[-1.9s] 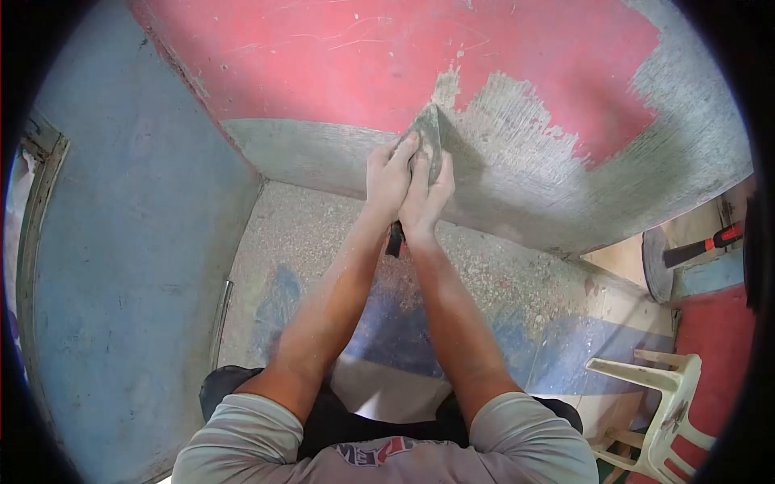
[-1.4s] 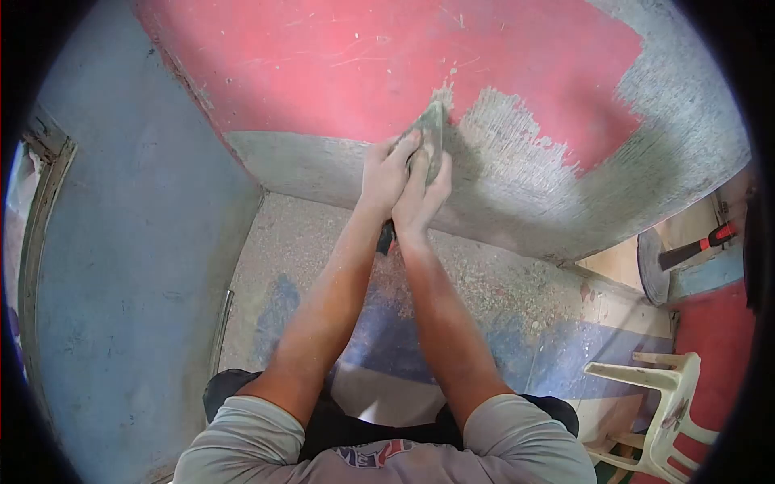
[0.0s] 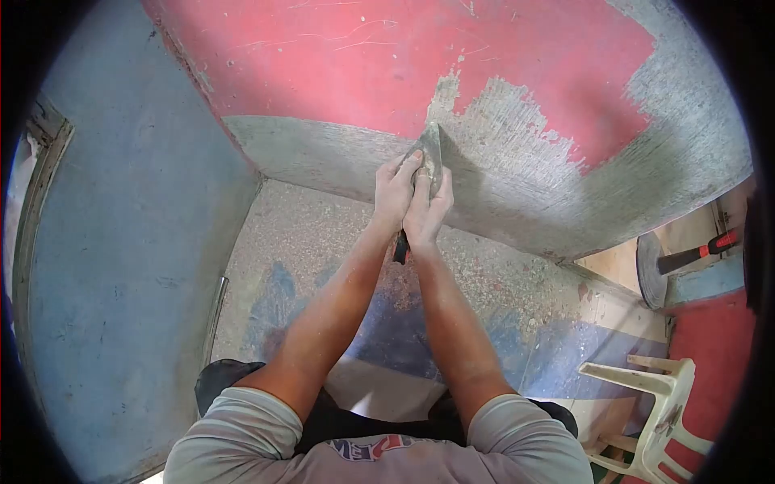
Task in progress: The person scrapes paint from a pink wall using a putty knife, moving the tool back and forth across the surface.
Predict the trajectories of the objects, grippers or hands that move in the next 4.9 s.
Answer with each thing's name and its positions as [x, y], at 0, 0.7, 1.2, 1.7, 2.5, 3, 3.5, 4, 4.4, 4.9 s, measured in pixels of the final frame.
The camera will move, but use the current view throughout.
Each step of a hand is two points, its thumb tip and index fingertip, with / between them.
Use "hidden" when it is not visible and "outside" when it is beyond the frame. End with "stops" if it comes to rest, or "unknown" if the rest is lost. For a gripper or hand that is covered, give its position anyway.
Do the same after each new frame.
putty knife with black and orange handle: [420, 185] [417, 181] [415, 172] [415, 176] [418, 148] [421, 145] [427, 184] [411, 199] [406, 198] [409, 182]
left hand: [418, 155]/[428, 159] [414, 148]/[426, 152] [414, 140]/[426, 145] [413, 143]/[424, 145] [417, 115]/[428, 121] [417, 106]/[429, 112] [426, 151]/[437, 157] [411, 168]/[420, 171] [406, 164]/[416, 166] [406, 147]/[417, 151]
right hand: [425, 171]/[425, 163] [423, 164]/[422, 156] [422, 155]/[422, 149] [421, 156]/[421, 150] [426, 132]/[424, 128] [428, 122]/[427, 118] [434, 172]/[431, 162] [423, 169]/[419, 175] [418, 165]/[416, 182] [421, 145]/[419, 155]

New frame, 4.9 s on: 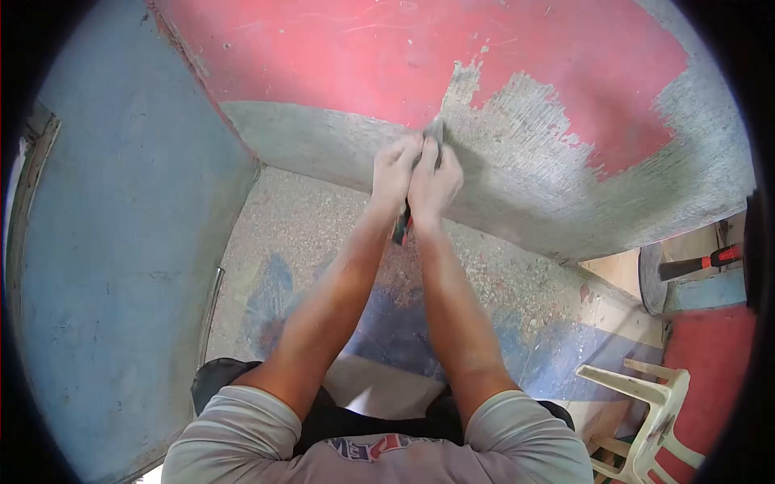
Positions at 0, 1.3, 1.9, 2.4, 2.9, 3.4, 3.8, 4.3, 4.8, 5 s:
putty knife with black and orange handle: [418, 178] [409, 191] [411, 188] [413, 182] [412, 186] [412, 193] [420, 181] [445, 171] [454, 166] [442, 191]
left hand: [416, 140]/[428, 145] [414, 148]/[423, 154] [417, 145]/[427, 152] [415, 136]/[426, 147] [416, 138]/[427, 147] [416, 146]/[425, 158] [422, 136]/[431, 145] [450, 128]/[457, 137] [459, 114]/[467, 126] [446, 139]/[457, 150]
right hand: [433, 140]/[430, 150] [427, 147]/[424, 158] [432, 146]/[423, 161] [432, 136]/[424, 150] [432, 140]/[424, 156] [431, 147]/[424, 160] [440, 137]/[432, 151] [470, 127]/[453, 144] [478, 115]/[465, 135] [464, 142]/[454, 160]

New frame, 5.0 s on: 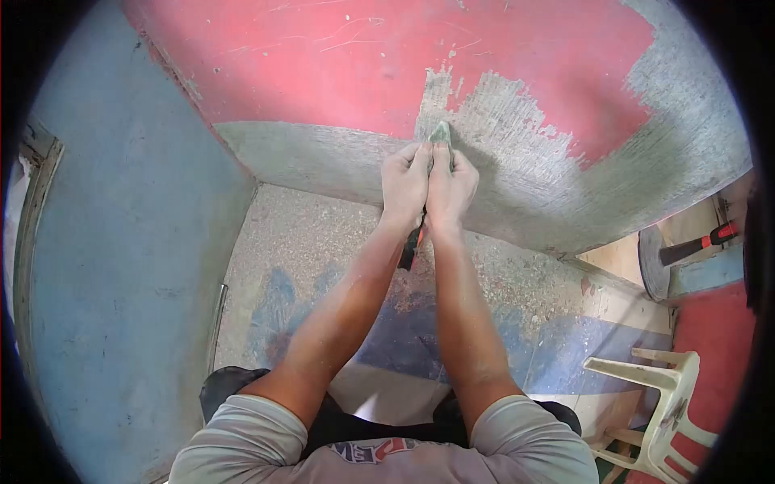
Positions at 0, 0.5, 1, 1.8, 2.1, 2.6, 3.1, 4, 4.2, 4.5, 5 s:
putty knife with black and orange handle: [426, 194] [426, 196] [422, 188] [393, 184] [390, 184] [386, 199] [391, 187] [390, 196] stops
left hand: [426, 143]/[438, 154] [428, 150]/[440, 157] [422, 144]/[433, 147] [389, 144]/[397, 146] [392, 145]/[400, 144] [385, 163]/[393, 159] [360, 164]/[373, 155] [392, 162]/[389, 148] [391, 162]/[391, 150] [389, 156]/[388, 142] [389, 154]/[388, 141]
right hand: [443, 145]/[436, 163] [444, 149]/[435, 164] [439, 142]/[434, 154] [404, 140]/[402, 152] [406, 140]/[401, 154] [400, 158]/[387, 158] [378, 164]/[382, 151] [398, 151]/[385, 155] [397, 151]/[383, 154] [399, 149]/[385, 153] [398, 144]/[382, 152]

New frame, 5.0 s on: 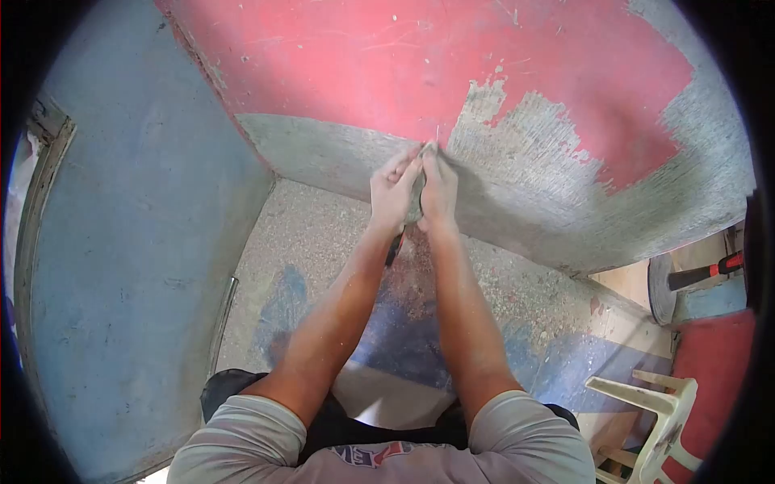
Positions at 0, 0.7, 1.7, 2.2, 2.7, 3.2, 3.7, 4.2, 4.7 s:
putty knife with black and orange handle: [413, 203] [424, 174] [418, 212] [419, 191] [424, 181] [420, 192] [418, 188] [419, 189] [416, 200]
left hand: [421, 163]/[420, 148] [427, 132]/[426, 116] [423, 165]/[425, 155] [423, 146]/[424, 134] [429, 135]/[431, 122] [423, 147]/[425, 136] [424, 141]/[425, 128] [423, 146]/[423, 133] [422, 152]/[421, 139]
right hand: [430, 153]/[412, 159] [444, 119]/[421, 129] [436, 157]/[417, 163] [437, 135]/[417, 144] [446, 121]/[424, 130] [437, 139]/[418, 148] [440, 130]/[421, 137] [440, 136]/[423, 144] [437, 143]/[420, 147]

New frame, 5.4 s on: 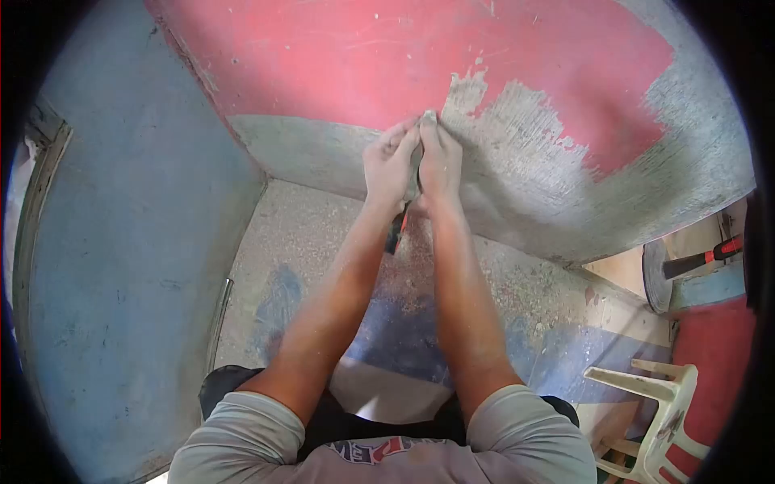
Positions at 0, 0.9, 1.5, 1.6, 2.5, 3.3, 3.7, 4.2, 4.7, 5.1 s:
putty knife with black and orange handle: [412, 181] [412, 199] [415, 175] [408, 197] [410, 190] [409, 161] [414, 133] [402, 152] [402, 159] [408, 182]
left hand: [416, 132]/[416, 122] [415, 150]/[416, 141] [418, 126]/[419, 115] [412, 153]/[413, 142] [412, 145]/[415, 135] [415, 108]/[417, 99] [423, 74]/[426, 65] [407, 100]/[408, 91] [406, 106]/[408, 99] [405, 134]/[408, 126]
right hand: [430, 121]/[410, 133] [429, 141]/[412, 151] [434, 115]/[416, 124] [427, 142]/[411, 148] [429, 133]/[413, 145] [432, 103]/[412, 111] [443, 64]/[420, 75] [430, 89]/[403, 104] [429, 97]/[406, 108] [425, 121]/[409, 134]

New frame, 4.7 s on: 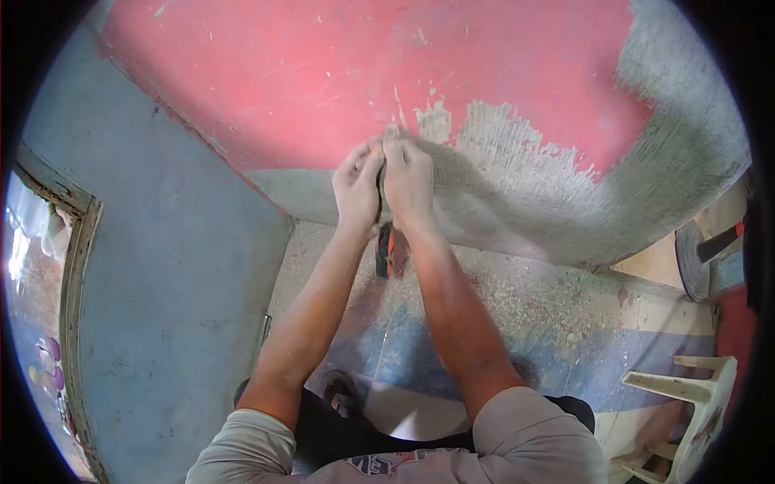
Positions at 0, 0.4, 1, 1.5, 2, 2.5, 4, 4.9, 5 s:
putty knife with black and orange handle: [385, 202] [400, 219] [391, 202] [381, 182] [389, 181] [381, 188] [401, 208] [404, 229] [407, 233]
left hand: [379, 151]/[383, 142] [391, 174]/[394, 165] [385, 154]/[389, 145] [376, 133]/[380, 123] [381, 121]/[387, 110] [373, 125]/[379, 115] [398, 151]/[394, 134] [402, 182]/[400, 164] [406, 184]/[404, 167]
right hand: [395, 139]/[381, 153] [403, 160]/[395, 173] [400, 143]/[388, 154] [392, 119]/[381, 137] [398, 107]/[384, 125] [391, 113]/[374, 129] [409, 138]/[395, 140] [412, 176]/[402, 176] [417, 175]/[406, 177]

